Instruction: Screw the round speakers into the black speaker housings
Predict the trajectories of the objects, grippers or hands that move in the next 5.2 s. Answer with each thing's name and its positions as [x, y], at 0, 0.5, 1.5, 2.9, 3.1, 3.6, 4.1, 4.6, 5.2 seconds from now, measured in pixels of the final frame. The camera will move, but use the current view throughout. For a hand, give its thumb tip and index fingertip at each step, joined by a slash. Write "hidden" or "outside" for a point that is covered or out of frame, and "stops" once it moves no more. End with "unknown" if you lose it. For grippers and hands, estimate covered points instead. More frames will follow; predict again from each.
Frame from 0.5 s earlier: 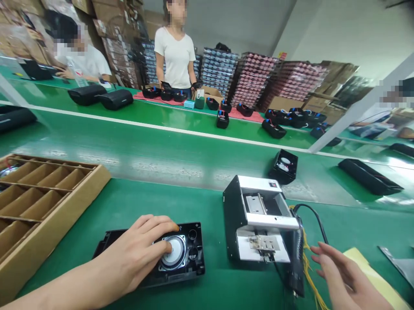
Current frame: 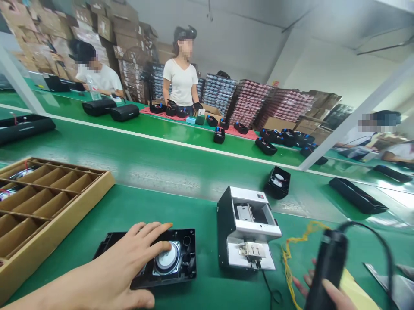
black electric screwdriver: [327, 271] [330, 272] [342, 275] [251, 240] [250, 241] [235, 244] [240, 247] hidden [323, 281]
black speaker housing: [149, 257] [164, 287] [173, 298] [181, 301] stops
round silver speaker: [166, 257] [184, 292] [192, 295] [198, 300] stops
left hand: [146, 291]/[171, 250] outside/[183, 285] outside/[196, 296] outside/[202, 300] outside/[202, 301] outside/[201, 303] outside/[204, 301] outside/[200, 306] outside/[196, 308]

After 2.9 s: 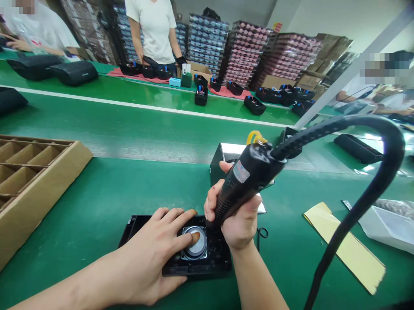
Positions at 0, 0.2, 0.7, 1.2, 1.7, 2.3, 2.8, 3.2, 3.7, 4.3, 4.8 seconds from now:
black electric screwdriver: [241, 183] [242, 183] [226, 190] [230, 188] hidden hidden hidden hidden hidden hidden hidden
left hand: [178, 271]/[197, 243] [178, 271]/[197, 244] [178, 271]/[196, 245] [177, 270]/[199, 244] [159, 280]/[196, 248] [155, 275]/[192, 250] [154, 274]/[191, 250] [150, 275]/[191, 252] [150, 282]/[190, 245] [166, 276]/[186, 244] [165, 274]/[184, 243]
right hand: [261, 198]/[219, 184] [258, 198]/[217, 205] [239, 206]/[203, 182] [252, 205]/[211, 177] outside/[317, 159] outside/[309, 151] outside/[308, 157] outside/[307, 159] unknown

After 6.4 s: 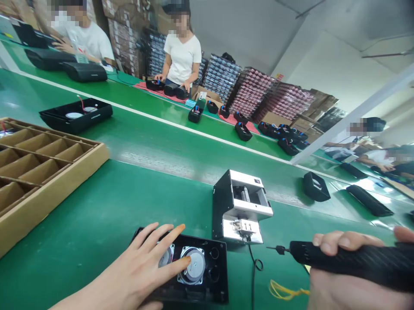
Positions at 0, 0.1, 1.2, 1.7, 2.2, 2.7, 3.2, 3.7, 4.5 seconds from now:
black electric screwdriver: hidden hidden [330, 227] [301, 226] [269, 225] [233, 224] [236, 227] [236, 228] [237, 221]
left hand: [139, 290]/[186, 260] [139, 291]/[182, 260] [155, 288]/[169, 269] [157, 276]/[170, 257] [169, 276]/[174, 272] [159, 273]/[174, 273] [159, 295]/[173, 256] [159, 288]/[176, 260] [161, 291]/[178, 262]

